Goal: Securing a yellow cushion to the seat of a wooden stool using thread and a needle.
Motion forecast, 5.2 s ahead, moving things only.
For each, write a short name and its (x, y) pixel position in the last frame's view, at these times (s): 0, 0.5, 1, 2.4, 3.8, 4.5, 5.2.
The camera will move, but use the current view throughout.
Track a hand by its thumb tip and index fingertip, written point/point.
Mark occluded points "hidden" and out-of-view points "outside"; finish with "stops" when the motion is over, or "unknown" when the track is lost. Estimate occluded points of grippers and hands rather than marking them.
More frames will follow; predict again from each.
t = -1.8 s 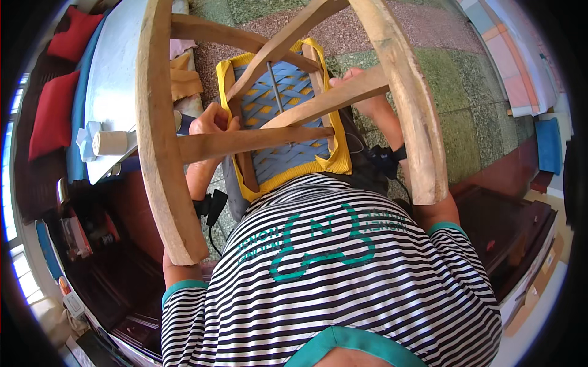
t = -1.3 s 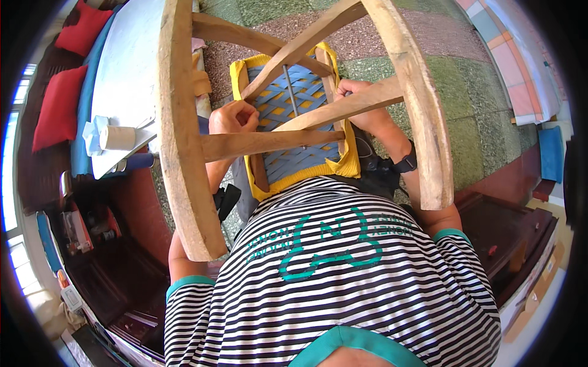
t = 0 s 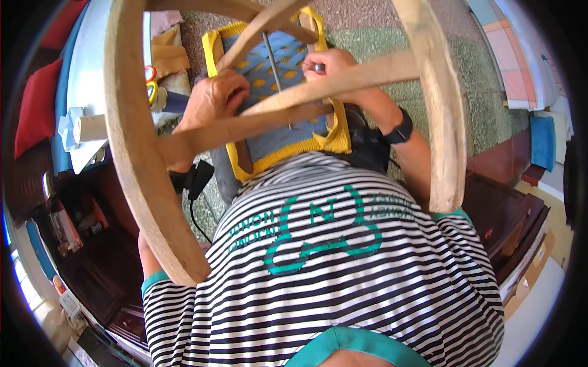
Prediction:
wooden folding stool with blue webbing: (286, 116) (291, 113) (290, 123) (291, 131) (290, 120) (296, 119) (292, 123)
yellow cushion: (277, 93) (278, 91) (275, 88) (273, 90) (265, 86) (272, 89) (270, 91)
needle with white thread: hidden (336, 66) (334, 72) (336, 78) (271, 81) (232, 99) (229, 98)
left hand: (244, 93)/(244, 88) (294, 82)/(294, 86) (323, 78)/(304, 84) (323, 82)/(319, 77) (240, 81)/(239, 82) (223, 106)/(217, 107) (221, 105)/(213, 110)
right hand: (311, 71)/(313, 71) (350, 69)/(344, 69) (344, 78)/(340, 75) (348, 80)/(342, 78) (282, 85)/(277, 83) (238, 96)/(237, 98) (240, 96)/(235, 97)

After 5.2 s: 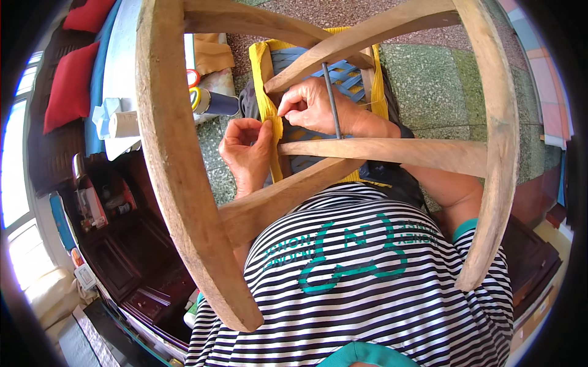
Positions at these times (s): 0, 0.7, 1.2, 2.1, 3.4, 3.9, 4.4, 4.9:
wooden folding stool with blue webbing: (340, 150) (342, 151) (341, 149) (349, 147) (328, 101) (324, 103) (319, 110) (327, 108)
yellow cushion: (321, 112) (321, 112) (320, 112) (335, 116) (333, 101) (338, 101) stops
needle with white thread: (277, 116) (276, 121) (277, 115) (292, 112) hidden hidden hidden hidden
left hand: (268, 122)/(259, 126) (267, 123)/(257, 127) (264, 122)/(261, 124) (297, 122)/(286, 103) (331, 31)/(326, 22) (334, 36)/(327, 25) (330, 36)/(321, 21) (339, 38)/(330, 25)
right hand: (289, 115)/(284, 115) (283, 119)/(280, 120) (284, 115)/(280, 114) (296, 117)/(291, 121) (478, 59)/(465, 49) unknown

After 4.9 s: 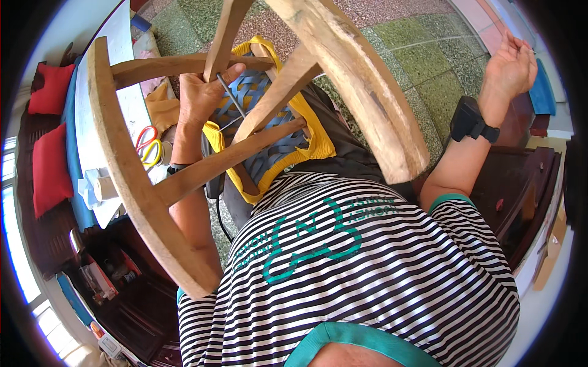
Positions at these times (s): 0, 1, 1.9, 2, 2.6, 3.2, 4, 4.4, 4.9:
wooden folding stool with blue webbing: (251, 127) (256, 127) (283, 150) (284, 150) (290, 160) (287, 159) (281, 163) (281, 160) (281, 157)
yellow cushion: (264, 117) (263, 121) (252, 127) (253, 127) (256, 134) (256, 130) stops
needle with white thread: (507, 35) hidden (315, 90) (312, 91) (322, 69) (497, 33) (381, 63) (310, 96) (305, 93)
left hand: (242, 67)/(234, 59) (228, 91)/(218, 76) (219, 150)/(214, 134) (219, 150)/(213, 134) (229, 155)/(222, 142) (223, 149)/(222, 146) stops
right hand: (523, 48)/(520, 41) (302, 89)/(303, 83) (316, 81)/(316, 82) (313, 81)/(314, 82) (326, 68)/(322, 67) (510, 37)/(502, 24) (435, 54)/(428, 55) (310, 92)/(313, 98) (308, 87)/(307, 86)

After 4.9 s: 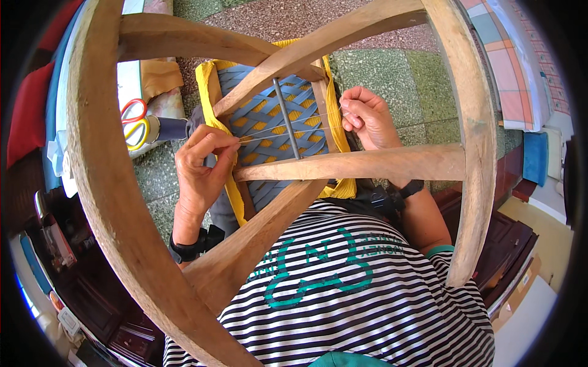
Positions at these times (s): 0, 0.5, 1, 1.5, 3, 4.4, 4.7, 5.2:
needle with white thread: (340, 106) (301, 107) (285, 115) (282, 115) (269, 128) (239, 140) (235, 143) (230, 145)
left hand: (232, 147)/(235, 141) (258, 132)/(260, 129) (266, 133)/(269, 130) (270, 134)/(273, 122) (218, 154)/(214, 155) (224, 151)/(222, 147) stops
right hand: (345, 101)/(344, 99) (307, 111)/(311, 112) (290, 116)/(296, 118) (287, 120)/(292, 121) (281, 121)/(274, 120) (248, 138)/(248, 137) (242, 142)/(242, 140) (239, 142)/(237, 142)

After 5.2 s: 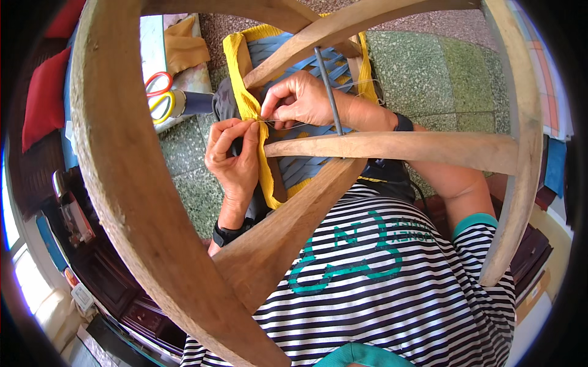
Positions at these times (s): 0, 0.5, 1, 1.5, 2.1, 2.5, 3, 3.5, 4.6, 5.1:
wooden folding stool with blue webbing: (342, 146) (327, 157) (336, 154) (333, 151) (336, 147) (336, 144) (330, 147) (334, 143) stops
needle with white thread: (260, 120) (258, 120) (259, 119) (259, 117) (268, 115) (267, 114) (265, 115) (258, 113) (421, 67) (542, 79)
left hand: (254, 126)/(251, 122) (252, 129)/(248, 127) (252, 123)/(248, 121) (237, 121)/(235, 121) (248, 105)/(246, 106) (232, 91)/(226, 90) (247, 91)/(242, 93) (249, 90)/(244, 88) (261, 92)/(264, 86) (256, 92)/(260, 85)
right hand: (270, 117)/(267, 118) (265, 122)/(259, 116) (266, 116)/(265, 117) (268, 105)/(262, 103) (281, 117)/(272, 112) (285, 122)/(280, 115) (280, 92)/(270, 88) (265, 110)/(257, 108) (452, 53)/(438, 51) unknown

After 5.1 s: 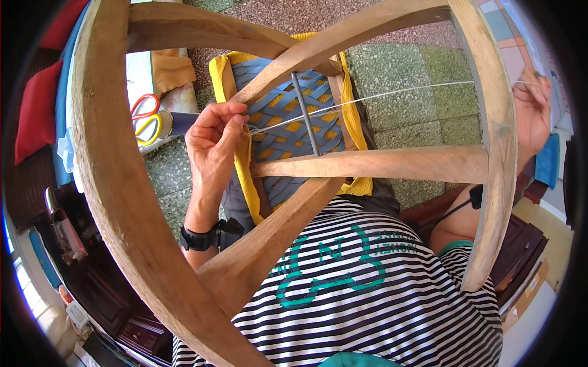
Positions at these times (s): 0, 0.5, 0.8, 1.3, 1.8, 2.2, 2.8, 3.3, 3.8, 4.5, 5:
needle with white thread: (527, 83) (544, 116) (524, 114) (528, 124) (537, 155) (323, 103) (256, 134) (257, 125) (269, 125) (279, 124) (285, 120)
left hand: (240, 115)/(244, 108) (240, 114)/(244, 109) (230, 120)/(231, 112) (226, 134)/(227, 126) (245, 139)/(241, 128) (249, 144)/(247, 134) (246, 146)/(244, 145) (245, 145)/(243, 144) (240, 144)/(237, 146) (237, 135)/(237, 132) (243, 141)/(242, 135)

